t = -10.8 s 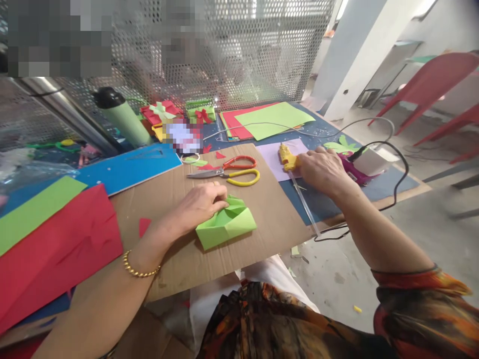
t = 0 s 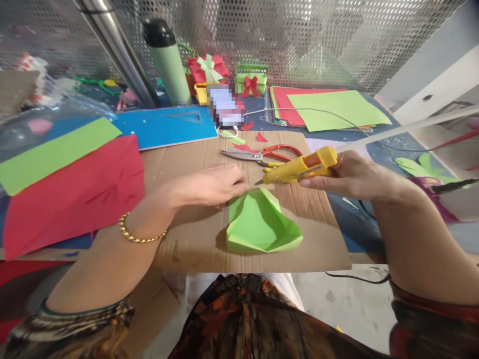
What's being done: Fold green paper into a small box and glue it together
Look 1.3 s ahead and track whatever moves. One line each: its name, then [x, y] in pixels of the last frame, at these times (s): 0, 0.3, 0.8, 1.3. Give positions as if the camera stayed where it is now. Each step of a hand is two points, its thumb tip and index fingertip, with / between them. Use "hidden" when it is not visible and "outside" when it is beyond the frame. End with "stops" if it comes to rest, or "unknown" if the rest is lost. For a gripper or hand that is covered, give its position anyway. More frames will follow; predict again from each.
yellow hot glue gun: [305, 167] [300, 170] [291, 177] [291, 177]
right hand: [302, 183]/[323, 185] [291, 183]/[320, 187] [281, 191]/[306, 193] [281, 192]/[308, 192]

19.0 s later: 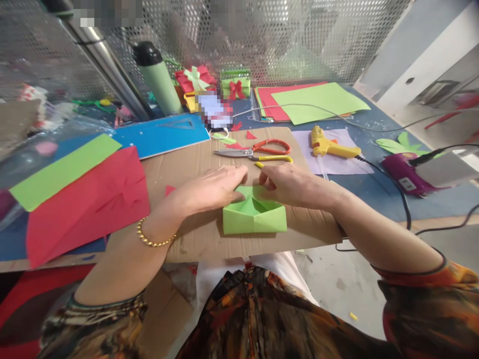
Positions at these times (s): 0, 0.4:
left hand: [239, 195]/[240, 190] [238, 194]/[229, 191]

